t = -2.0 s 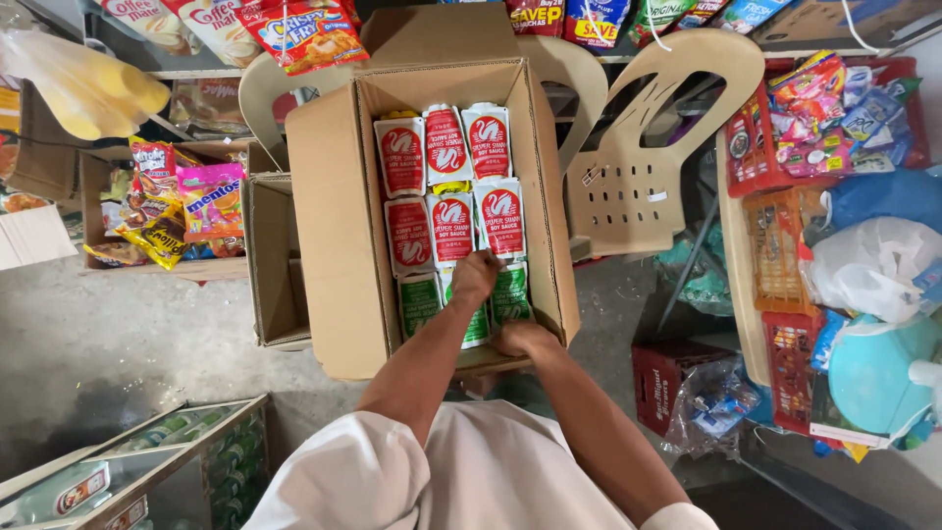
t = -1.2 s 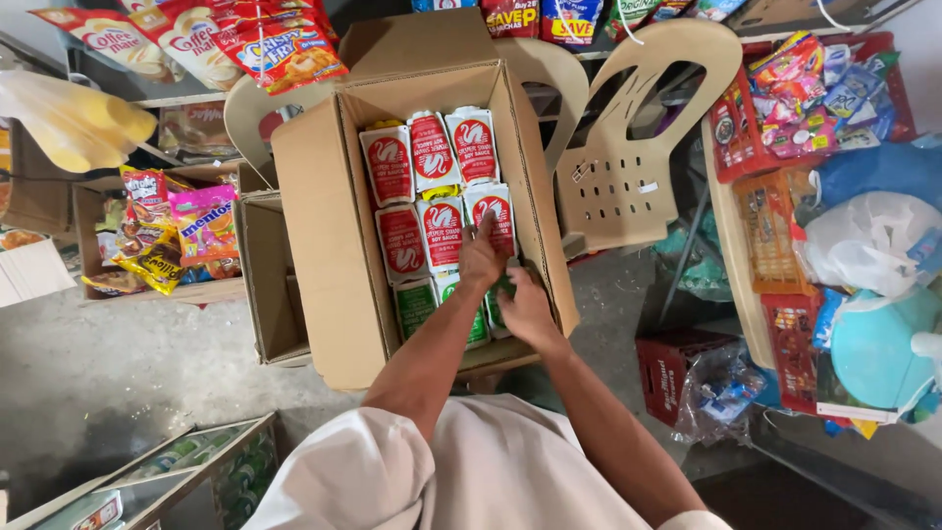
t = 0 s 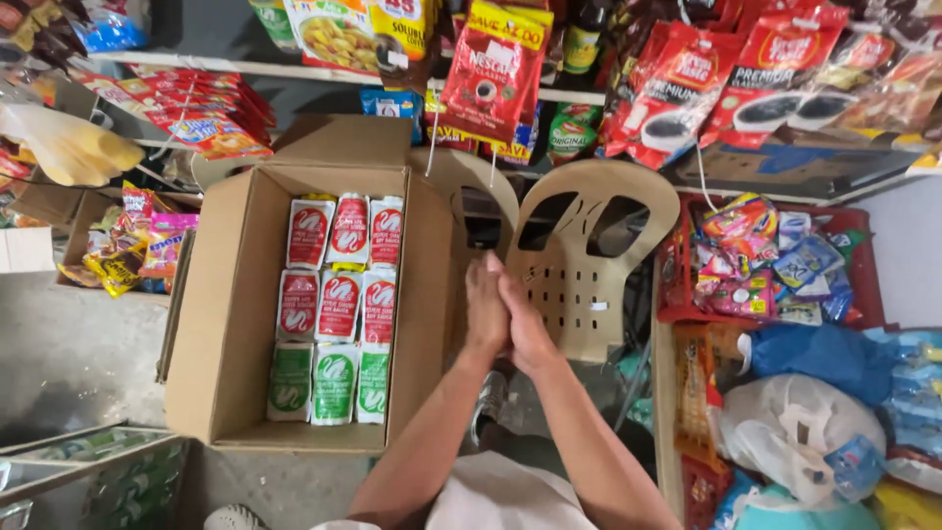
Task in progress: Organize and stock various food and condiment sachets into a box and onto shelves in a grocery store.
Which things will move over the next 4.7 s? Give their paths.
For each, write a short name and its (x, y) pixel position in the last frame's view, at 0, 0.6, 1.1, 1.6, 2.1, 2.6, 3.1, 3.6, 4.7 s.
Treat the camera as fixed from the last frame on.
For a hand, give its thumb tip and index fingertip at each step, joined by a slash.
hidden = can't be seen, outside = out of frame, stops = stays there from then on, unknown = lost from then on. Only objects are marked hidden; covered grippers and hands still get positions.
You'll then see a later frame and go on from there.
bunch of ketchup, tomato sauce and coconut milk pouches: (592, 132) (592, 132) (592, 132) (592, 132) (592, 132) (592, 132) (592, 132) (592, 132) (599, 107)
left hand: (491, 273)/(489, 257) (531, 322)/(534, 294) (516, 316)/(521, 318) (547, 286)/(549, 295) (536, 175)/(529, 163) (554, 143)/(549, 105) (602, 119)/(599, 82) (624, 91)/(628, 48) (606, 72)/(610, 28)
right hand: (513, 276)/(486, 258) (554, 315)/(518, 310) (558, 331)/(528, 325) (624, 281)/(601, 277) (567, 192)/(581, 168) (571, 162)/(591, 126) (599, 118)/(621, 82) (614, 88)/(635, 45) (595, 86)/(617, 31)

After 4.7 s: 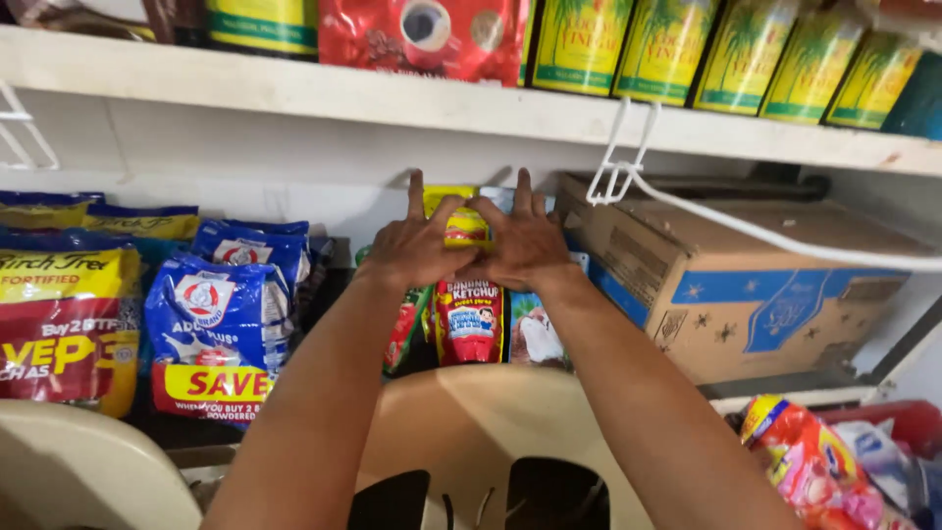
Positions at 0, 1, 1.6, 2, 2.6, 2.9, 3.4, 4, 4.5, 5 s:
bunch of ketchup, tomato sauce and coconut milk pouches: (471, 294) (456, 280) (463, 265) (501, 227) hidden hidden hidden hidden hidden hidden
blue and white Coco Mama pouch: (539, 324) (539, 312) (550, 295) (643, 341) hidden outside stops
left hand: (473, 258)/(460, 197) (472, 232)/(460, 227) (462, 223)/(450, 219) (466, 246)/(466, 234) (342, 273)/(302, 229) unknown
right hand: (461, 283)/(473, 198) (459, 267)/(460, 216) (449, 243)/(457, 220) (491, 266)/(508, 262) (391, 318)/(472, 280) unknown

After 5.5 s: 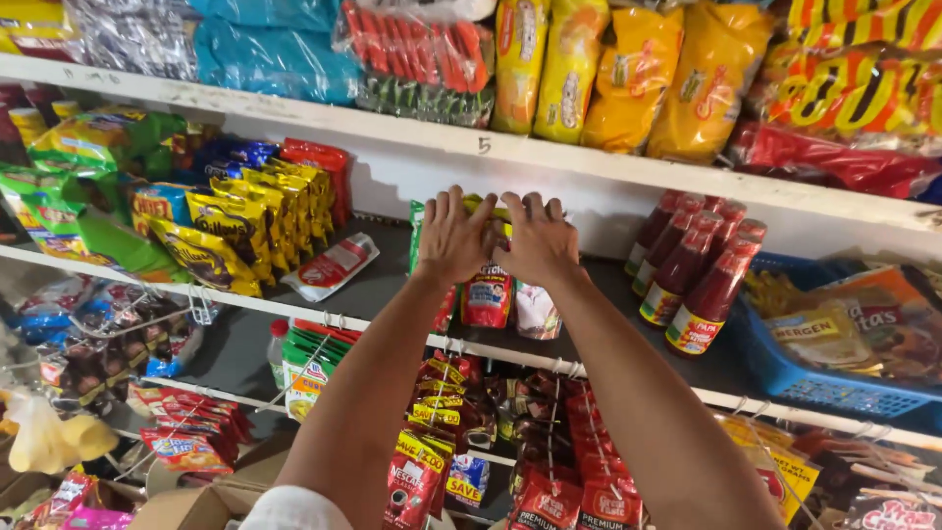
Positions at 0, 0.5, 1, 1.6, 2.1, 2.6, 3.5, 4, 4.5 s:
bunch of ketchup, tomato sauce and coconut milk pouches: (487, 280) (491, 241) (472, 217) stops
left hand: (497, 231)/(491, 199) (471, 246)/(479, 209) (498, 336)/(490, 297) outside outside outside outside outside outside
right hand: (498, 257)/(506, 204) (469, 261)/(488, 235) (504, 298)/(475, 286) outside outside outside outside outside outside

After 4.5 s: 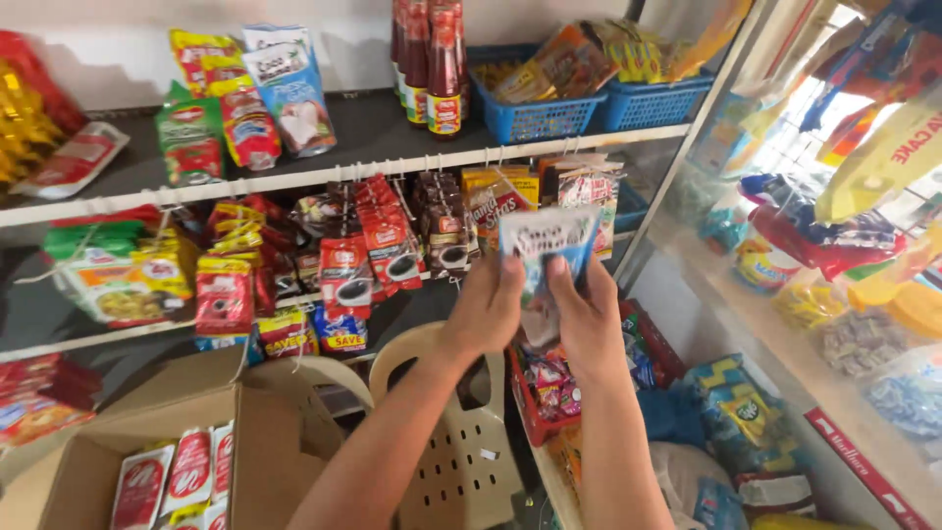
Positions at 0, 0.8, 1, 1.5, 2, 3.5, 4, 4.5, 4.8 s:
blue and white Coco Mama pouch: (545, 272) (238, 120) (211, 81) (285, 99) (271, 100) (204, 93) stops
red and white Silver Swan soy sauce pouch: (74, 159) (74, 159) (74, 159) (74, 159) (74, 159) (81, 149) (78, 142) outside outside
left hand: (520, 260)/(545, 265) (16, 113)/(73, 166) (114, 116)/(124, 98) (253, 131)/(245, 114) (208, 118)/(193, 120) (94, 178)/(101, 176) (66, 163)/(65, 157) outside outside
right hand: (555, 264)/(543, 253) (170, 157)/(165, 114) (161, 120)/(162, 66) (289, 120)/(295, 96) (257, 114)/(284, 99) (107, 176)/(91, 169) (106, 177)/(116, 140) outside outside

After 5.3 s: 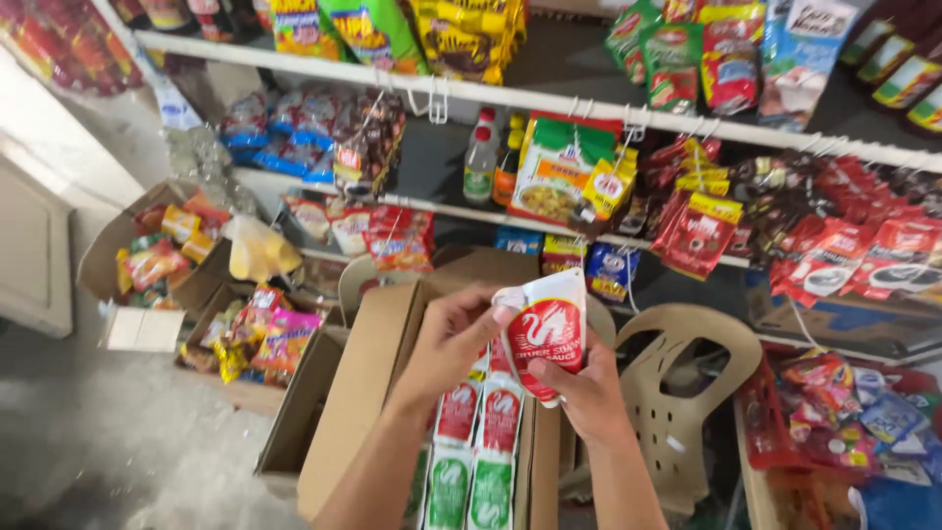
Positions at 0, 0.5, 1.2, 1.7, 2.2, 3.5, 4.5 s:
red and white Silver Swan soy sauce pouch: (546, 336) (516, 359) (420, 330) (407, 315) (411, 322) (481, 363) (448, 402)
left hand: (505, 310)/(522, 297) (495, 357)/(514, 366) (410, 335)/(430, 337) (406, 325)/(428, 331) (408, 323)/(430, 323) (464, 328)/(482, 335) (446, 373)/(447, 371)
right hand: (536, 359)/(543, 326) (508, 369)/(521, 347) (416, 340)/(426, 329) (410, 326)/(409, 319) (414, 327)/(411, 316) (645, 403)/(618, 406) (453, 437)/(456, 420)

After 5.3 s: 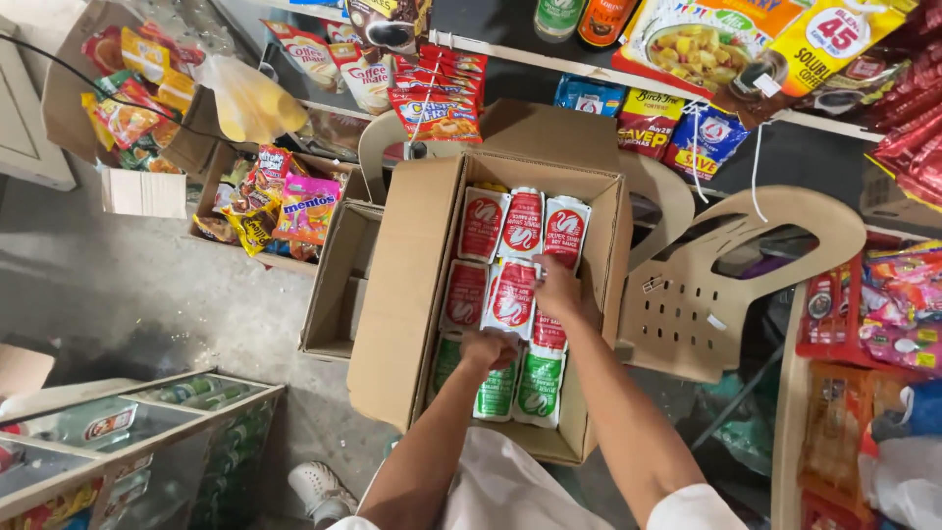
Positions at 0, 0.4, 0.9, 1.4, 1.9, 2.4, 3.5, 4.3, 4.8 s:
red and white Silver Swan soy sauce pouch: (511, 297) (511, 277) (508, 272) (508, 272) (508, 272) (508, 272) (508, 272) (508, 272) hidden
left hand: (508, 337)/(506, 334) (509, 298)/(507, 266) (516, 301)/(509, 255) (527, 283)/(517, 243) (527, 287)/(526, 246) (526, 296)/(520, 254) (619, 324)/(668, 264) outside outside
right hand: (536, 279)/(537, 254) (533, 314)/(543, 265) (536, 300)/(561, 264) (538, 283)/(562, 252) (532, 288)/(564, 251) (533, 305)/(568, 274) (654, 248)/(598, 193) outside outside

